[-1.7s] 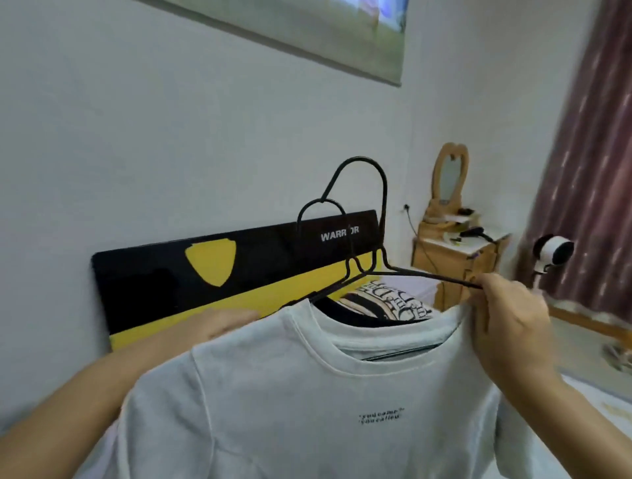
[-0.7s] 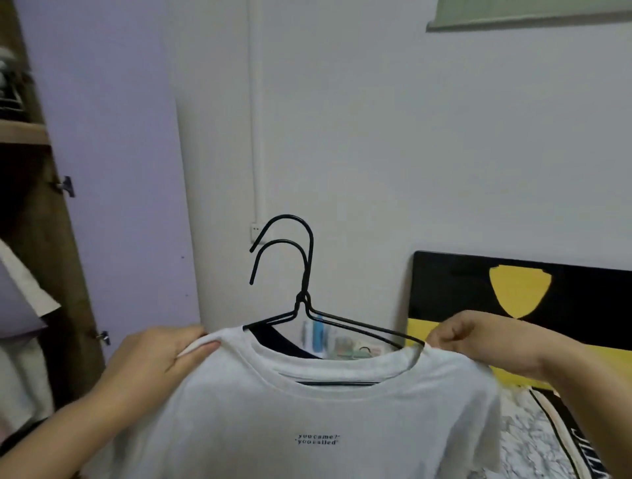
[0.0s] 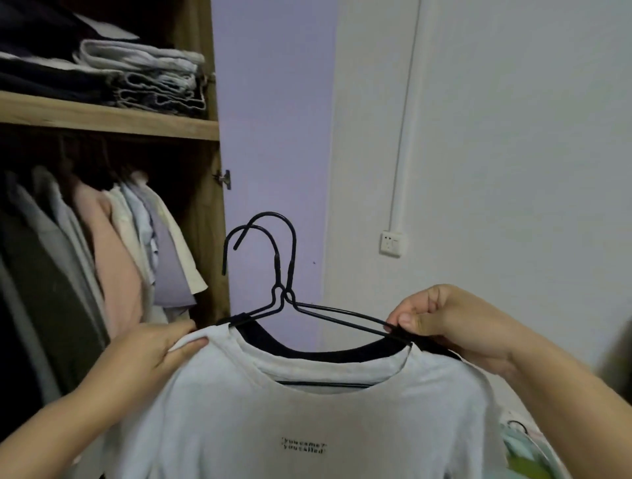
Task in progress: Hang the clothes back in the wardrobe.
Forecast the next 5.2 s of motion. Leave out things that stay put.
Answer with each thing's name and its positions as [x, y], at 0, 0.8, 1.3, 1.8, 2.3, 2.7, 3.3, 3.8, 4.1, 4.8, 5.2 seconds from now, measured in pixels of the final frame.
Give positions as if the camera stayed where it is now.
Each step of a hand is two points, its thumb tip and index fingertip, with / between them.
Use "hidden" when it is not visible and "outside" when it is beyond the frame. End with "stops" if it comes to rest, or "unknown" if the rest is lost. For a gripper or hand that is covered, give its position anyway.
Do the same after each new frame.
white and black shirts on hangers: [301, 420] [250, 333] [224, 282] [228, 245] [206, 238] [184, 223] [177, 229] [171, 226] [173, 220] [181, 228] [181, 228]
left hand: [212, 342]/[195, 362] [250, 242]/[253, 235] [228, 195]/[239, 198] [231, 176]/[240, 176] [209, 193]/[205, 191] [179, 179]/[181, 176] [164, 183]/[164, 172] [162, 188]/[164, 186] [161, 183]/[162, 175] [112, 212]/[114, 208] [107, 236]/[106, 230]
right hand: [388, 329]/[386, 338] [286, 293]/[295, 297] unknown

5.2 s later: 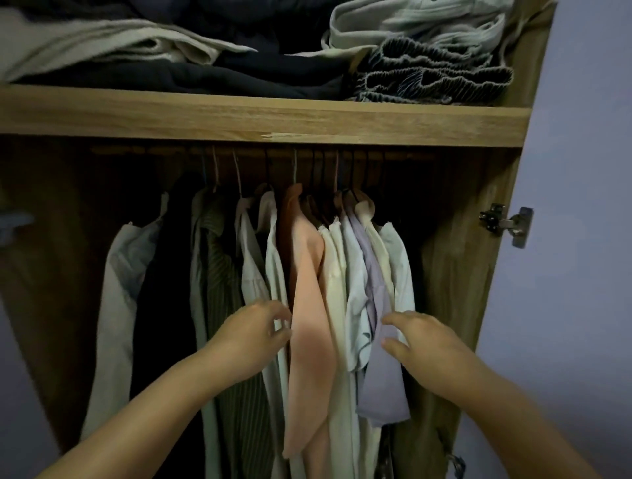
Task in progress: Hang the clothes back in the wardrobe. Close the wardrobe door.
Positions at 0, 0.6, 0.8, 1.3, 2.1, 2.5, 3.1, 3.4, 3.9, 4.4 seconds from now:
white and lilac wardrobe door: [18, 415] [18, 415] [18, 415] [18, 415] outside [61, 339] [125, 276] [134, 270] [187, 277] [157, 286]
left hand: [294, 317]/[297, 301] outside outside unknown
right hand: [378, 329]/[378, 314] outside outside unknown

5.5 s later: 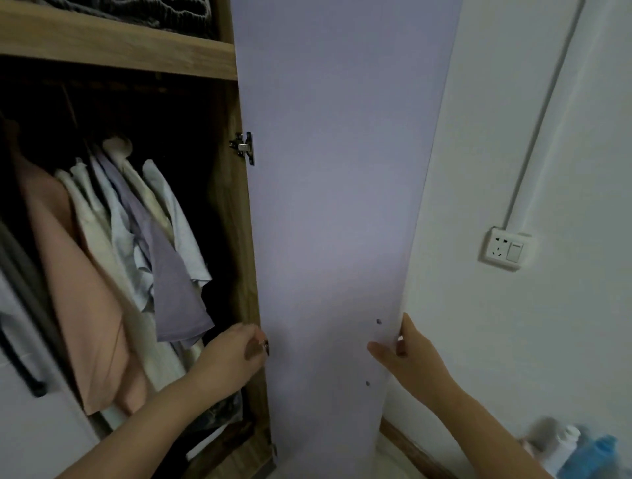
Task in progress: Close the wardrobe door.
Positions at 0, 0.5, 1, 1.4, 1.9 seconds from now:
white and lilac wardrobe door: [336, 217] [219, 231] [160, 221] [150, 195] [156, 198]
left hand: [266, 347]/[269, 336] [122, 400]/[126, 361] outside outside outside
right hand: [367, 340]/[379, 318] [193, 413]/[220, 379] [87, 388]/[121, 364] [66, 349]/[50, 349] [73, 327]/[72, 308]

